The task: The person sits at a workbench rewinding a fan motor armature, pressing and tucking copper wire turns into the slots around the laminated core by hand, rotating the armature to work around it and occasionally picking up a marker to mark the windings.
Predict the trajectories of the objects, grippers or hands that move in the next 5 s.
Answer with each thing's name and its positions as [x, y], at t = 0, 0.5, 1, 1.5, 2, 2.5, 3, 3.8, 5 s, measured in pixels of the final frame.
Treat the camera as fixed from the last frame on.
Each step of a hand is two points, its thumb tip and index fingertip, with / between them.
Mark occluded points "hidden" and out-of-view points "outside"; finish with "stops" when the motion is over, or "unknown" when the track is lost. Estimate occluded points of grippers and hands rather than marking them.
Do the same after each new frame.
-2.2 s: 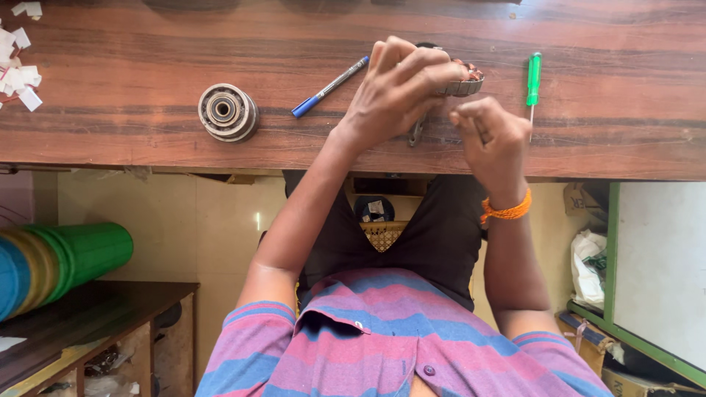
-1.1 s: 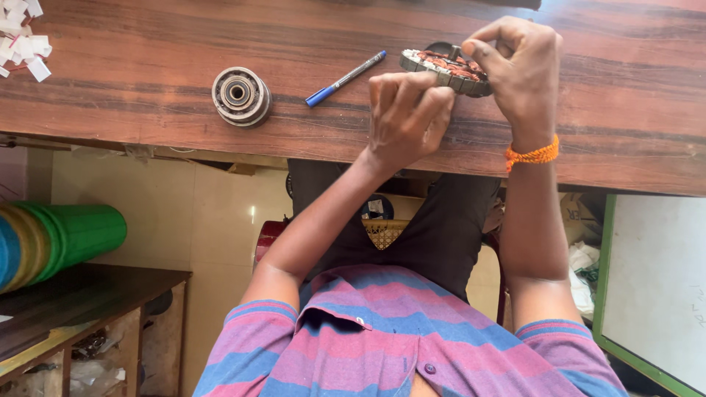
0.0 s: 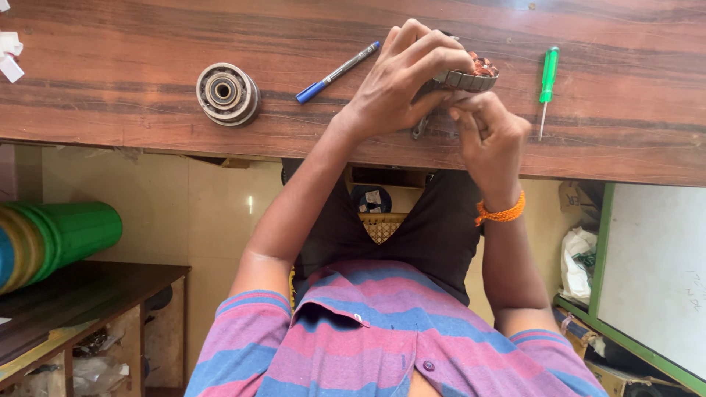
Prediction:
fan motor armature with copper windings: [455, 69] [447, 68] [437, 67] [445, 64] [457, 73] [453, 70] [443, 73] [456, 83] [443, 75]
left hand: [456, 99]/[469, 68] [442, 104]/[438, 105] [436, 93]/[424, 99] [463, 110]/[485, 75] [457, 99]/[484, 31] [441, 114]/[452, 112] [438, 103]/[428, 109] [463, 101]/[476, 54] [441, 102]/[430, 109]
right hand: [460, 106]/[457, 106] [482, 129]/[486, 133] [465, 49]/[467, 53] [506, 55]/[501, 48] [485, 105]/[490, 104] [450, 137]/[449, 137] [473, 100]/[475, 101] [488, 57]/[489, 55] [474, 112]/[478, 110]

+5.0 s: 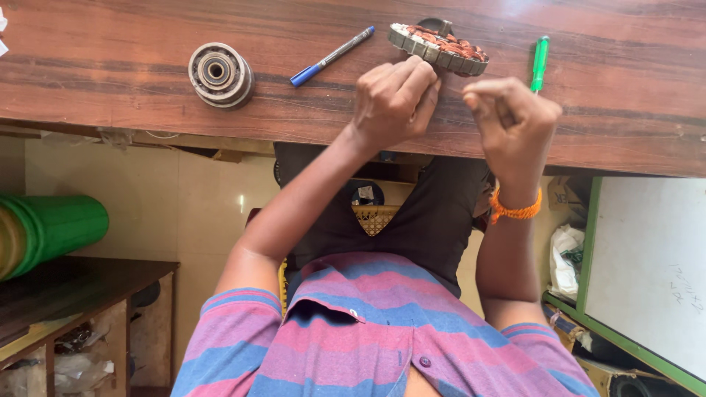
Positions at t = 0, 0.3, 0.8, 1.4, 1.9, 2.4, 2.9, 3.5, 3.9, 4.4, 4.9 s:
fan motor armature with copper windings: [438, 50] [430, 49] [437, 48] [450, 59] [450, 60] [438, 50] [424, 45] [433, 48] [448, 54] [453, 54] [445, 50]
left hand: [435, 79]/[425, 86] [432, 74]/[426, 81] [431, 72]/[427, 76] [446, 84]/[483, 17] [446, 78]/[464, 51] [431, 97]/[436, 89] [429, 75]/[422, 82] [432, 69]/[425, 71] [448, 77]/[477, 8] [458, 76]/[472, 48] [451, 93]/[457, 82]
right hand: [469, 89]/[472, 88] [453, 35]/[455, 39] [464, 37]/[470, 29] [504, 48]/[503, 50] [454, 101]/[458, 100] [459, 119]/[462, 120] [453, 42]/[455, 40] [454, 23]/[454, 22] [489, 30]/[491, 34] [471, 82]/[472, 84] [466, 107]/[469, 106]

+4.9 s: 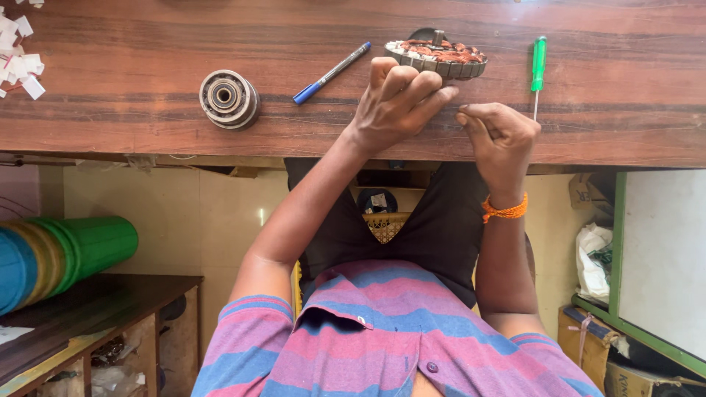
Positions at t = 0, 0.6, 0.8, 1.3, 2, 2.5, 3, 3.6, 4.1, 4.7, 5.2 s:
left hand: [446, 99]/[451, 88] [431, 85]/[418, 90] [433, 80]/[420, 85] [442, 83]/[458, 19] [442, 92]/[461, 75] [436, 89]/[429, 93] [431, 84]/[424, 91] [448, 87]/[470, 32] [446, 91]/[467, 78] [429, 82]/[418, 88] [427, 88]/[420, 94]
right hand: [463, 111]/[466, 110] [453, 58]/[453, 52] [452, 42]/[449, 37] [476, 38]/[481, 36] [453, 100]/[453, 101] [477, 110]/[485, 111] [455, 31]/[457, 34] [481, 64]/[487, 65] [461, 104]/[458, 103] [462, 72]/[465, 73] [452, 48]/[449, 42]

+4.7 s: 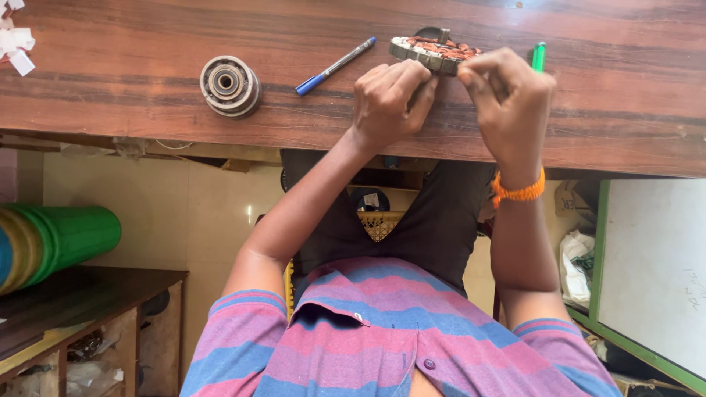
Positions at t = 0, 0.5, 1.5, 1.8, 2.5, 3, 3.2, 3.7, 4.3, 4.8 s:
fan motor armature with copper windings: [437, 55] [431, 54] [449, 59] [452, 57] [441, 54] [443, 55] [443, 57] [434, 58] [442, 53] [455, 62]
left hand: [433, 77]/[422, 83] [431, 83]/[423, 88] [443, 83]/[473, 47] [450, 80]/[469, 46] [444, 111]/[461, 104] [451, 112]/[466, 97] [452, 106]/[454, 96] [436, 88]/[430, 90] [454, 93]/[458, 77] [454, 88]/[475, 49]
right hand: [466, 69]/[469, 70] [457, 44]/[455, 38] [477, 82]/[480, 82] [458, 96]/[458, 98] [454, 143]/[461, 140] [459, 150]/[452, 171] [472, 142]/[472, 155] [468, 43]/[467, 44] [476, 16]/[475, 15] [487, 78]/[490, 75]

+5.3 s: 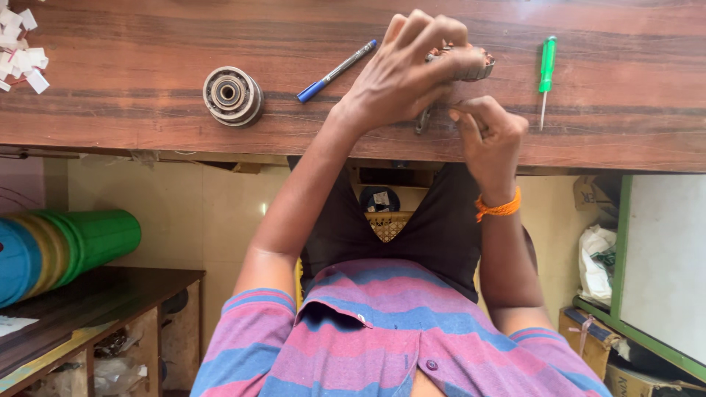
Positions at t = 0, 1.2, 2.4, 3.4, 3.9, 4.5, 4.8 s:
left hand: [448, 86]/[473, 66] [439, 84]/[433, 88] [445, 102]/[456, 96] [443, 89]/[447, 75] [448, 87]/[472, 56] [447, 99]/[464, 87] [444, 101]/[448, 93]
right hand: [457, 107]/[458, 112] [460, 30]/[461, 27] [466, 126]/[463, 127] [467, 31]/[465, 26] [472, 83]/[478, 82] [455, 108]/[458, 111] [481, 117]/[484, 116]

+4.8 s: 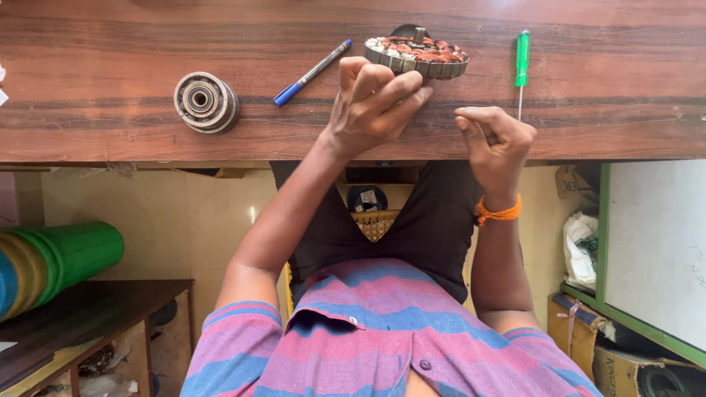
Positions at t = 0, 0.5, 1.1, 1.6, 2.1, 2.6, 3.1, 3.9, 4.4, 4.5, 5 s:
fan motor armature with copper windings: [416, 57] [406, 57] [426, 63] [428, 63] [428, 65] [427, 63] [412, 57] [425, 63] [429, 63] [429, 63] [418, 57]
left hand: [421, 98]/[424, 91] [410, 86]/[403, 93] [427, 85]/[447, 22] [429, 88]/[441, 52] [440, 87]/[440, 53] [419, 92]/[432, 89] [417, 83]/[406, 93] [426, 86]/[444, 5] [426, 85]/[442, 56] [427, 89]/[440, 57] [421, 93]/[420, 90]
right hand: [459, 113]/[462, 112] [433, 42]/[432, 41] [467, 36]/[477, 37] [454, 84]/[459, 86] [444, 93]/[448, 90] [431, 119]/[434, 120] [445, 66]/[448, 69] [465, 46]/[467, 48] [449, 94]/[444, 92] [440, 101]/[433, 98] [463, 118]/[469, 120]

